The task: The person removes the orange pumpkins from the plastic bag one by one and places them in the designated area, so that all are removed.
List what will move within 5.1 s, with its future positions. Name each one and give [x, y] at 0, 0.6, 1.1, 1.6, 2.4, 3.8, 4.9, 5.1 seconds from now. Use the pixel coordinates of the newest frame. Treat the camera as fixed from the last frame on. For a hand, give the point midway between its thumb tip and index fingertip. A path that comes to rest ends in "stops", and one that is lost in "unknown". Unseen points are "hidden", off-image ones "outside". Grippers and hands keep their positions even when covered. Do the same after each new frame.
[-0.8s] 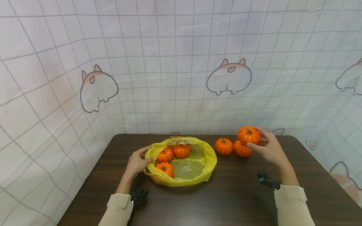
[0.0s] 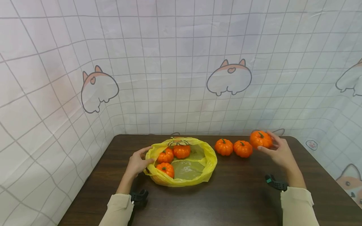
small orange pumpkin: [261, 140] [264, 146] [264, 149] [264, 152] stops
right hand: [258, 137] [262, 142] [262, 146] [262, 148] [262, 148] [262, 147] [244, 131] [235, 133]

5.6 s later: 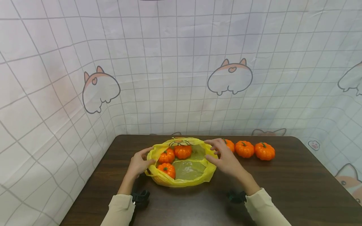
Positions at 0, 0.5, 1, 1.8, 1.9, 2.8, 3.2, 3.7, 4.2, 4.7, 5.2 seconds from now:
small orange pumpkin: [166, 171] [166, 171] [166, 171] [166, 171] [166, 170] [168, 168] [170, 165] [177, 163] [185, 161] [197, 158] [206, 158]
right hand: [203, 148] [186, 161] [177, 164] [169, 166] [169, 167] [171, 166] [173, 161] [179, 159] [187, 158] [198, 155] [207, 155]

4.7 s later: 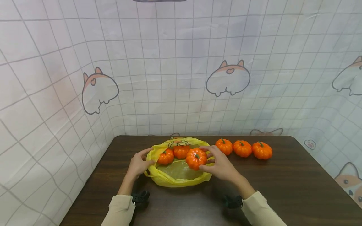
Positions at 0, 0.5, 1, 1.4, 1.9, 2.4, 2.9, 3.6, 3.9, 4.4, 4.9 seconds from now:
small orange pumpkin: [196, 159] [206, 159] [212, 156] [218, 154] [223, 153] [227, 153] [228, 157] [228, 161] stops
right hand: [197, 156] [207, 156] [213, 154] [219, 152] [224, 150] [228, 149] [228, 153] stops

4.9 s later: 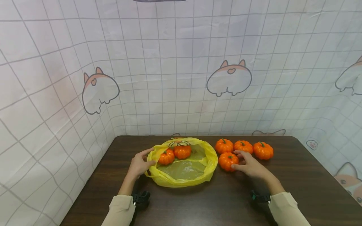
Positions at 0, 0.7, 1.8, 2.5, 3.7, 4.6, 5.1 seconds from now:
small orange pumpkin: [183, 151] [183, 151] [183, 151] [183, 152] [185, 159] [190, 161] [195, 161]
right hand: [230, 156] [210, 155] [185, 154] [185, 150] [186, 155] [192, 157] [197, 159]

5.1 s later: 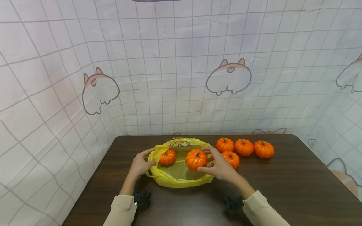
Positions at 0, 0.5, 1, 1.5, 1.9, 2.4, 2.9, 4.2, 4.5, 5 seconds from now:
small orange pumpkin: [196, 160] [206, 160] [215, 157] [224, 154] [232, 153] [238, 151] [245, 152] [250, 158] [251, 160] [250, 161]
right hand: [198, 158] [207, 158] [217, 155] [225, 152] [232, 149] [238, 148] [245, 148] [251, 154] [251, 156] [251, 159]

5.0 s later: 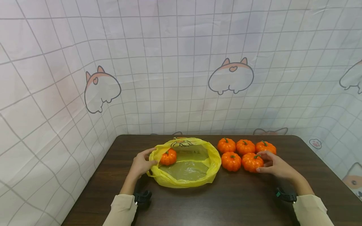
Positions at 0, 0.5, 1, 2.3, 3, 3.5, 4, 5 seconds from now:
right hand: [253, 160] [253, 159] [254, 160] [211, 156] [180, 153] [173, 155] [171, 155] [174, 156]

